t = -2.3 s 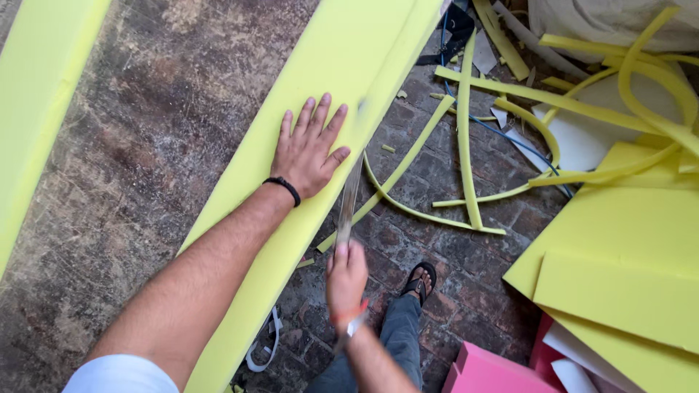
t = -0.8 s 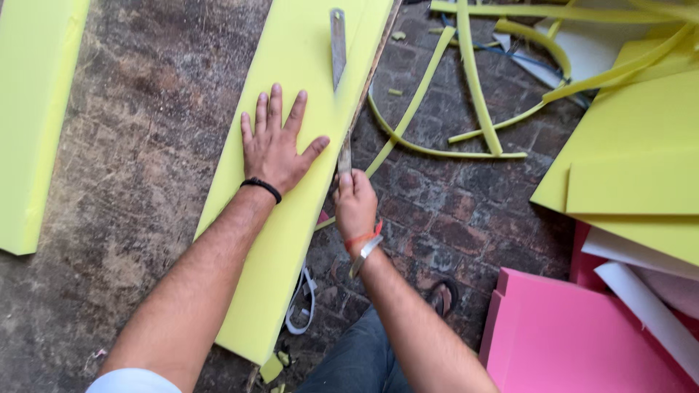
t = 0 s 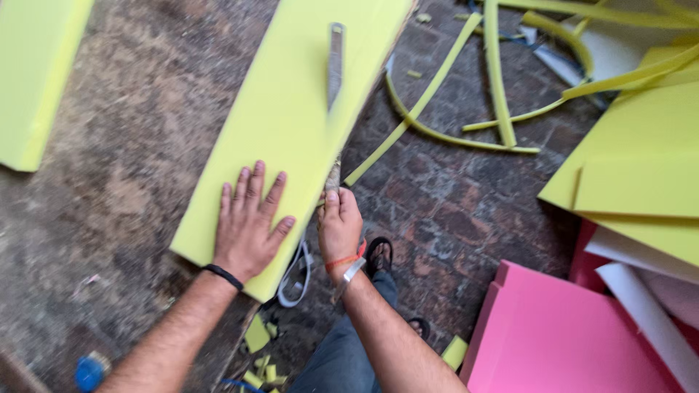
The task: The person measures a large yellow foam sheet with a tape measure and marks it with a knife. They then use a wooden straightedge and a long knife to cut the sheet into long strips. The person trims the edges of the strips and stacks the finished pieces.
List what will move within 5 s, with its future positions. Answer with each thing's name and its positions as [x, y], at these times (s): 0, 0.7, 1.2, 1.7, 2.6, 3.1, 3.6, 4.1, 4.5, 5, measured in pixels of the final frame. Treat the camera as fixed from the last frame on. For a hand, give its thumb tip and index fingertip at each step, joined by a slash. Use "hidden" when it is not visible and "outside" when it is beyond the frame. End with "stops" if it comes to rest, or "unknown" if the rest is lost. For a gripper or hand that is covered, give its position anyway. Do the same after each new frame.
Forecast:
long steel knife: [334, 115] [294, 226] [277, 271] [296, 298] [566, 123] outside outside outside outside outside
long yellow foam plank: [300, 109] [300, 109] [300, 109] [300, 109] [300, 109] [300, 109] [320, 90] outside [220, 81] [320, 112]
thin yellow foam offcut: hidden hidden [321, 152] [365, 81] [661, 61] outside outside stops
left hand: [292, 212]/[280, 164] [291, 195]/[275, 152] [289, 184]/[257, 132] [308, 211]/[304, 189] [526, 174]/[543, 161] [524, 23]/[506, 5] [320, 43]/[269, 3] outside outside [354, 58]/[353, 68]
right hand: [329, 209]/[325, 218] [294, 296]/[290, 300] [272, 339]/[268, 352] [323, 341]/[331, 341] [581, 214]/[572, 215] outside [621, 4]/[607, 12] outside outside outside

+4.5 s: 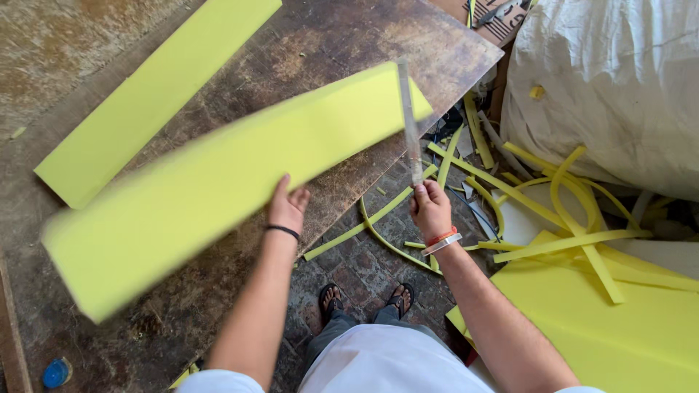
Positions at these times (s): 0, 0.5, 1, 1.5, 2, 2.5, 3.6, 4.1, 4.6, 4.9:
long steel knife: [411, 129] [407, 163] [408, 173] [423, 177] [437, 151] [433, 130] [395, 166] [388, 170] [376, 167] [344, 220]
long yellow foam plank: [235, 180] [299, 215] [298, 220] [298, 212] [303, 192] stops
left hand: [287, 175]/[289, 176] [322, 215]/[322, 215] [318, 221]/[336, 229] [354, 228]/[357, 233] [407, 160]/[402, 126] [403, 141]/[407, 121] [413, 136]/[408, 108] [371, 181]/[377, 153] [360, 189]/[363, 162] [369, 183]/[366, 150]
right hand: [419, 185]/[412, 188] [417, 213]/[412, 215] [415, 218]/[410, 221] [422, 222]/[415, 224] [424, 187]/[418, 187] [414, 179]/[408, 179] [385, 196]/[380, 197] [377, 202]/[371, 207] [355, 218]/[349, 227] [328, 254]/[322, 256]

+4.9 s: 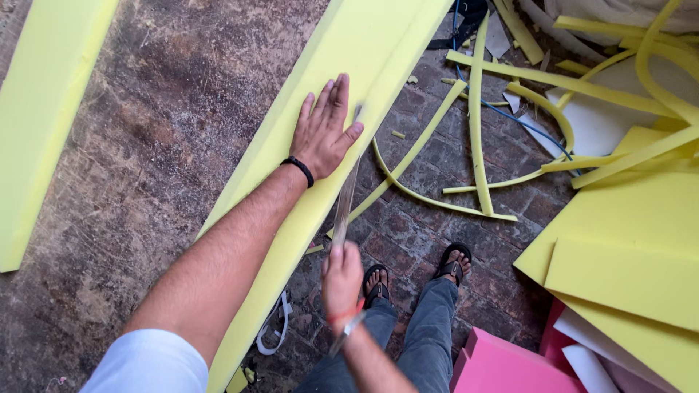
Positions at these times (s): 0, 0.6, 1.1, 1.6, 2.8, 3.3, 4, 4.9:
long steel knife: [348, 186] [338, 182] [320, 175] [310, 188] [282, 248] [269, 320] [202, 359] [112, 368]
long yellow foam plank: [311, 142] [311, 142] [311, 142] [311, 142] [311, 142] [311, 142] [311, 142] [352, 114]
thin yellow foam offcut: hidden hidden hidden hidden [256, 323] [256, 323] [429, 309] [384, 296]
left hand: [366, 120]/[347, 67] [284, 240]/[263, 191] [284, 239]/[277, 202] [286, 233]/[267, 190] [242, 322]/[230, 277] [214, 313]/[229, 260] outside [188, 341]/[191, 313]
right hand: [338, 239]/[331, 243] [335, 248]/[329, 251] [305, 267]/[299, 271] [285, 306]/[281, 311] [248, 385]/[244, 392] outside outside outside

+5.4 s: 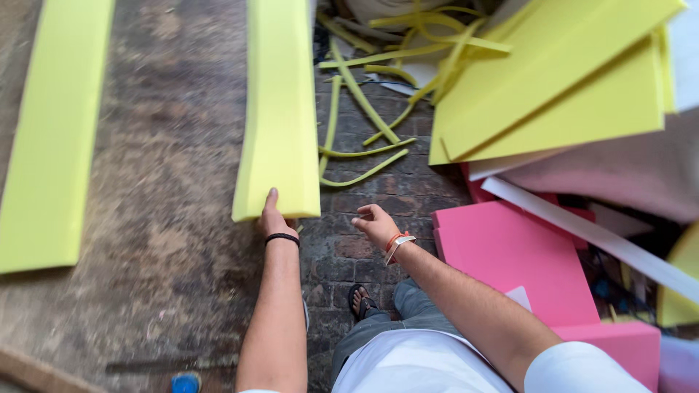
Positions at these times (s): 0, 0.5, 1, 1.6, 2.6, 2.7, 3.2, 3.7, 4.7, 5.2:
long yellow foam plank: [281, 87] [450, 98] [545, 290] outside hidden hidden hidden hidden hidden hidden
long yellow foam plank: [57, 120] [57, 120] [57, 120] [57, 120] [57, 120] [57, 120] [57, 120] [40, 155] [254, 89] [253, 74]
left hand: [274, 188]/[269, 192] [453, 186]/[448, 172] [594, 319]/[595, 299] outside [446, 235]/[444, 232] [397, 219]/[398, 217] [149, 232]/[162, 233] [43, 238]/[29, 268] [253, 209]/[261, 213] [265, 210]/[261, 221]
right hand: [352, 218]/[357, 210] [500, 208]/[465, 208] [607, 353]/[561, 327] outside [525, 214]/[531, 206] [470, 189]/[474, 177] [249, 183]/[253, 172] [217, 205]/[221, 194] [268, 139]/[285, 118] [275, 138]/[286, 110]

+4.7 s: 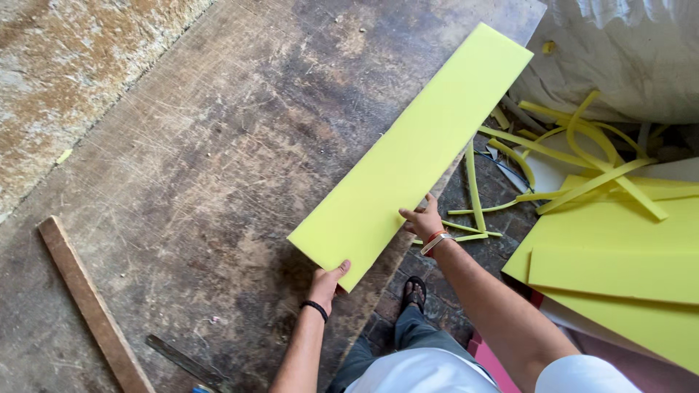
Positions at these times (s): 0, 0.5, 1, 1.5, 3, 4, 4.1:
long steel knife: [191, 366] [191, 366] [191, 366] [174, 364] [522, 149] [526, 73] [525, 65]
long yellow foam plank: [415, 153] [425, 143] [428, 134] [409, 153] [440, 149] [462, 108] [462, 108]
left hand: [347, 261]/[350, 264] [357, 267]/[345, 271] [329, 277]/[307, 280] [236, 359]/[210, 360] [438, 198]/[430, 178] [484, 85]/[483, 61] [481, 87]/[480, 63]
right hand: [400, 206]/[423, 189] [406, 208]/[429, 182] [398, 215]/[414, 196] [319, 272]/[319, 261] [500, 201]/[495, 203] [492, 116]/[487, 118] [487, 118]/[482, 120]

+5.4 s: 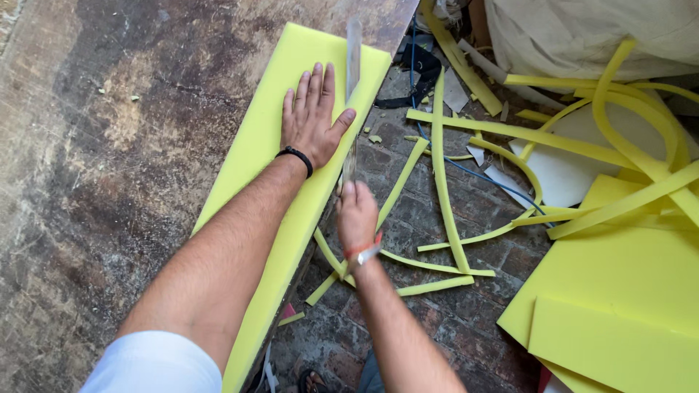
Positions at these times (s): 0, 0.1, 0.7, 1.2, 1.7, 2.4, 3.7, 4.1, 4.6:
long steel knife: [352, 109] [339, 173] [322, 236] [310, 223] [294, 238] [259, 367] outside outside outside
thin yellow foam offcut: hidden hidden hidden hidden hidden hidden hidden outside [246, 328]
left hand: [355, 109]/[331, 60] [357, 101]/[320, 50] [308, 204]/[296, 163] [273, 273]/[264, 228] [269, 283]/[259, 241] [237, 369]/[228, 327] outside/[178, 384] outside/[151, 375] outside
right hand: [346, 196]/[338, 209] [337, 235]/[327, 247] [320, 289]/[313, 300] [309, 296]/[303, 305] [290, 320]/[283, 331] outside outside outside outside

